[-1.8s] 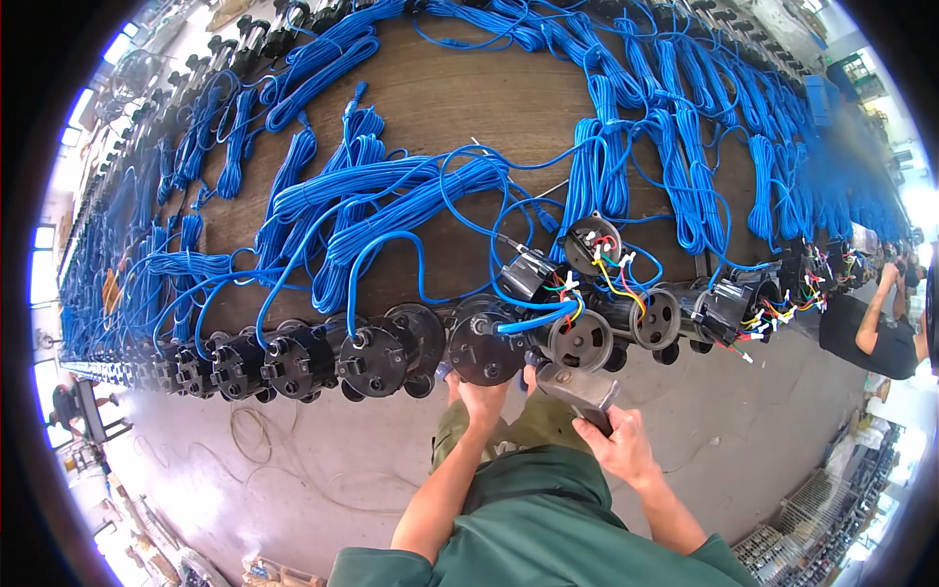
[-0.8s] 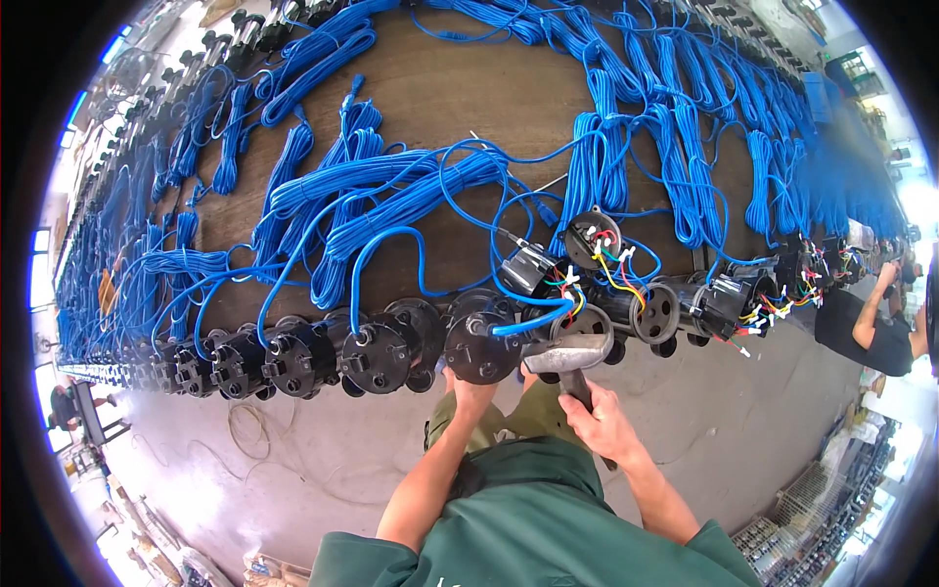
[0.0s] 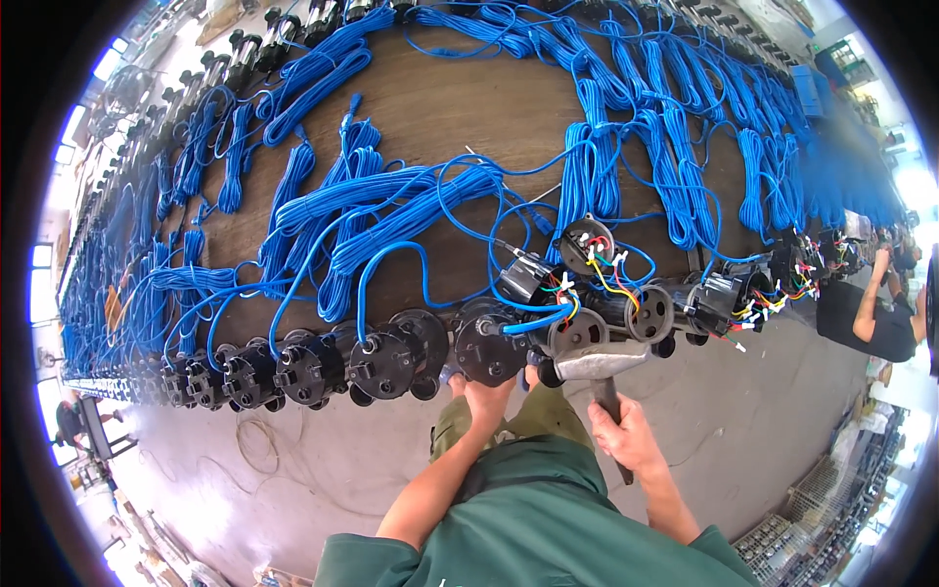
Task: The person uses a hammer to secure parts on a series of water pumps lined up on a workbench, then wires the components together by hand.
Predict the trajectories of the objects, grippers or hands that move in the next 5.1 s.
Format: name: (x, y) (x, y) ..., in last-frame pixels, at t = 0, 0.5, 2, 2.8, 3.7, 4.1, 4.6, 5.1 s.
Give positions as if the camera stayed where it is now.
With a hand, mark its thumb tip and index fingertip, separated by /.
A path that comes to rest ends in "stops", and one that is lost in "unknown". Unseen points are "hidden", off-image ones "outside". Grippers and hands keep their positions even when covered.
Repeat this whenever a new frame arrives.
steel hammer with dark handle: (605, 382) (602, 383) (629, 377) (772, 368) (769, 332) (803, 286) (794, 334) (782, 281)
left hand: (515, 371)/(489, 349) (512, 373)/(494, 358) (514, 377)/(494, 354) (717, 322)/(687, 278) (714, 267)/(714, 262) (729, 212)/(722, 211) (774, 229)/(767, 223) (731, 207)/(721, 200)
right hand: (588, 408)/(596, 420) (588, 411)/(593, 417) (608, 406)/(615, 413) (751, 379)/(760, 384) (758, 343)/(761, 335) (786, 298)/(791, 294) (777, 346)/(781, 346) (766, 306)/(771, 298)

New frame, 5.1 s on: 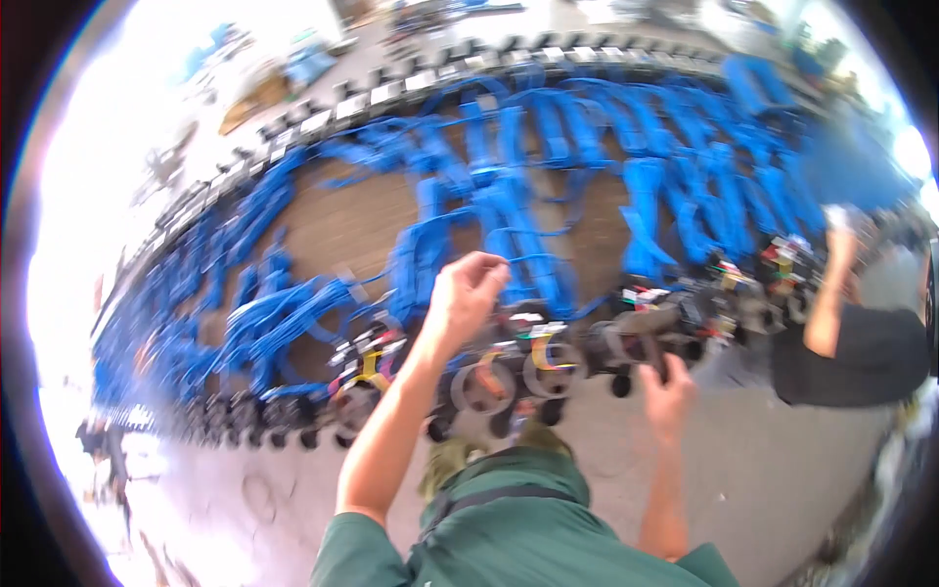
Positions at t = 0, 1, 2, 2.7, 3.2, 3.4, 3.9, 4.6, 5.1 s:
black pump cap with wires: hidden hidden (364, 313) (355, 321) (343, 322) (338, 320) (349, 316) (382, 341) (375, 384)
left hand: (502, 270)/(502, 265) (357, 327)/(340, 319) (346, 342)/(330, 326) (347, 345)/(332, 329) (334, 343)/(327, 337) (337, 342)/(313, 335) (338, 335)/(323, 319) (325, 391)/(318, 382) (265, 337)/(263, 327)
right hand: (646, 369)/(660, 357) (438, 311)/(441, 300) (409, 345)/(416, 337) (415, 331)/(417, 322) (405, 324)/(410, 327) (397, 359)/(404, 361) (391, 348)/(383, 350) (363, 303)/(358, 319) (342, 343)/(354, 363)

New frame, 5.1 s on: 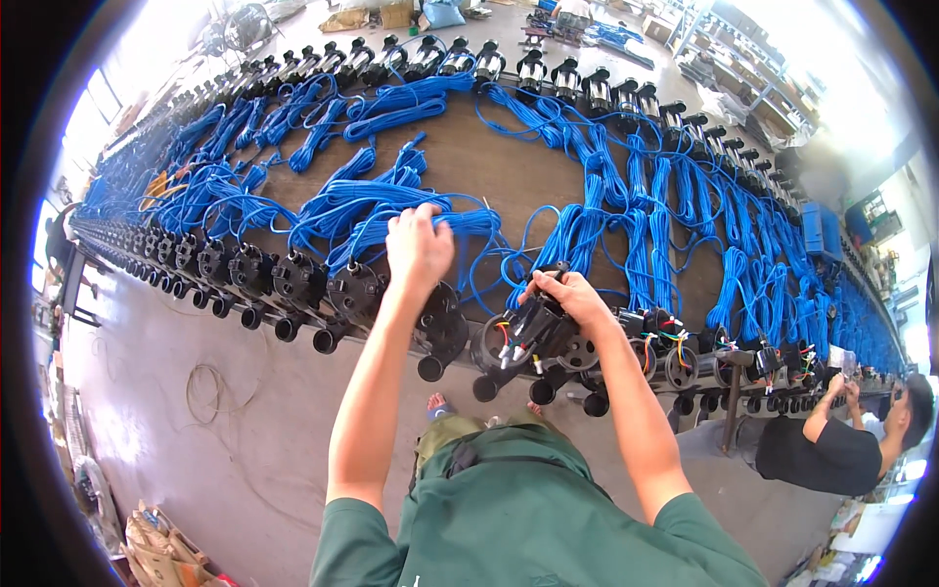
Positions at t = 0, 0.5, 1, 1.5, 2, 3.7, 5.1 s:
steel hammer with dark handle: (735, 377) (735, 377) (735, 377) (735, 377) (735, 377) (734, 369) (574, 377)
black pump cap with wires: (540, 323) (537, 324) (537, 321) (527, 325) (521, 334) (509, 343) (506, 347)
left hand: (436, 221)/(433, 210) (533, 352)/(500, 300) (531, 367)/(501, 310) (510, 343)/(492, 323) (512, 378)/(481, 324) (510, 348)/(506, 314) (508, 349)/(498, 316)
right hand: (536, 270)/(528, 294) (528, 277)/(520, 295) (537, 277)/(533, 289) (524, 284)/(527, 288) (530, 289)/(532, 297) (732, 385)/(749, 374) (565, 397)/(566, 398)

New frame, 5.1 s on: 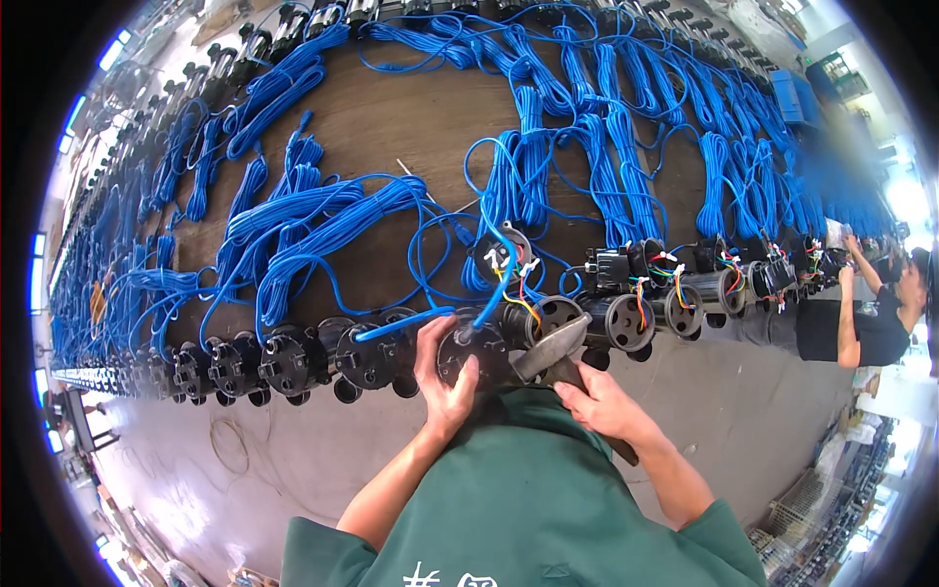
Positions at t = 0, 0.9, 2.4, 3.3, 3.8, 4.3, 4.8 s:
steel hammer with dark handle: (562, 362) (571, 354) (560, 354) (533, 344) (498, 365) (507, 385) (533, 347)
black pump cap with wires: (472, 357) (471, 353) (479, 350) (487, 340) (476, 338) stops
left hand: (475, 360)/(452, 321) (476, 357)/(454, 314) (506, 371)/(457, 312) stops
right hand: (557, 386)/(560, 379) (565, 381)/(571, 379) (555, 385)/(556, 356) (544, 363)/(561, 348) (516, 396)/(519, 368) (497, 407)/(507, 374) (538, 372)/(553, 360)

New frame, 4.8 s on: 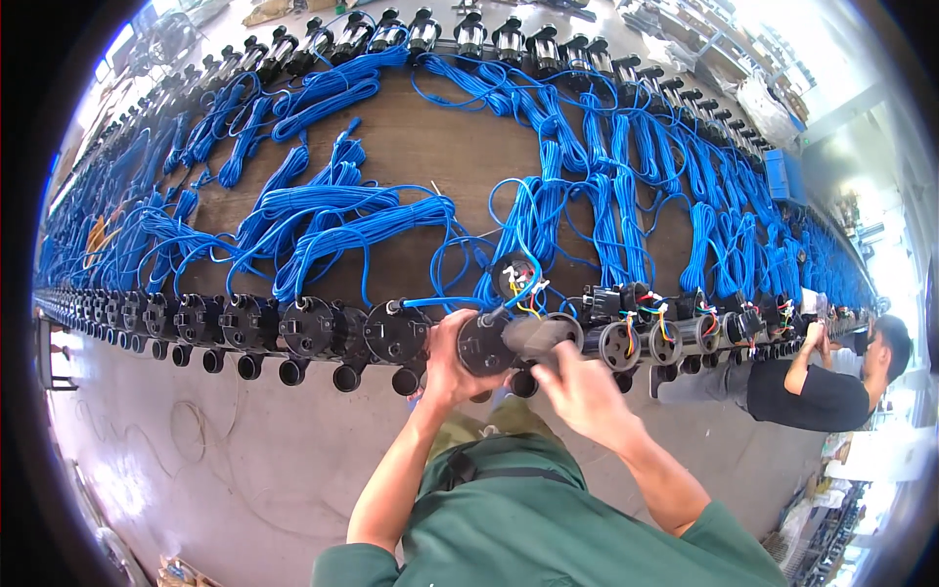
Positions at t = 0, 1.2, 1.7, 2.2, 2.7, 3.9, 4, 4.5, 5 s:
steel hammer with dark handle: (543, 343) (602, 392) (549, 443) (536, 454) (551, 445) (536, 447) (545, 439) (527, 381) (521, 351)
left hand: (505, 370)/(473, 315) (495, 367)/(456, 308) (486, 395)/(478, 387) (483, 387)/(473, 373) (477, 421)/(458, 402) (477, 413)/(457, 397) (471, 420)/(438, 397) (504, 364)/(466, 306) (506, 372)/(469, 311)
right hand: (543, 370)/(555, 363) (577, 416)/(578, 422) (534, 460)/(545, 456) (523, 470)/(532, 458) (541, 462)/(549, 448) (540, 456)/(544, 447) (548, 450)/(553, 442) (522, 428)/(533, 439) (516, 403)/(522, 413)

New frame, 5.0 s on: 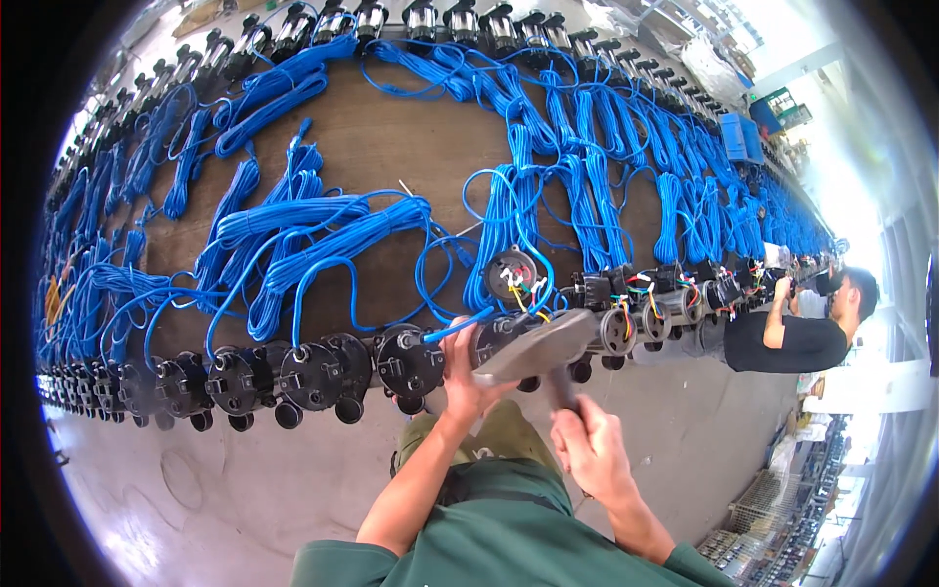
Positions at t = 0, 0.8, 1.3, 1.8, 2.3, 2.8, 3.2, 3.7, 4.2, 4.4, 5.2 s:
steel hammer with dark handle: (546, 360) (604, 391) (586, 404) (678, 346) (683, 312) (699, 312) stops
black pump cap with wires: (514, 277) (514, 277) (514, 277) (514, 277) (474, 277) (503, 241) (527, 263) (557, 280) (594, 284) (601, 290) (575, 303)
left hand: (515, 372)/(474, 319) (494, 390)/(474, 380) (487, 385)/(467, 364) (503, 404)/(485, 418) (476, 269)/(460, 259) (498, 223)/(495, 228) (518, 271)/(529, 264) (546, 279)/(563, 268) (537, 310)/(559, 309) (568, 313)/(569, 325) (565, 328)/(553, 316)
right hand: (551, 412)/(553, 417) (586, 412)/(590, 420) (570, 432)/(582, 438) (672, 362)/(687, 363) (681, 331)/(691, 325) (658, 327)/(654, 317) (555, 215)/(534, 244) (619, 221)/(558, 215) (587, 244)/(564, 270) (599, 253)/(576, 277) (572, 263)/(557, 279)

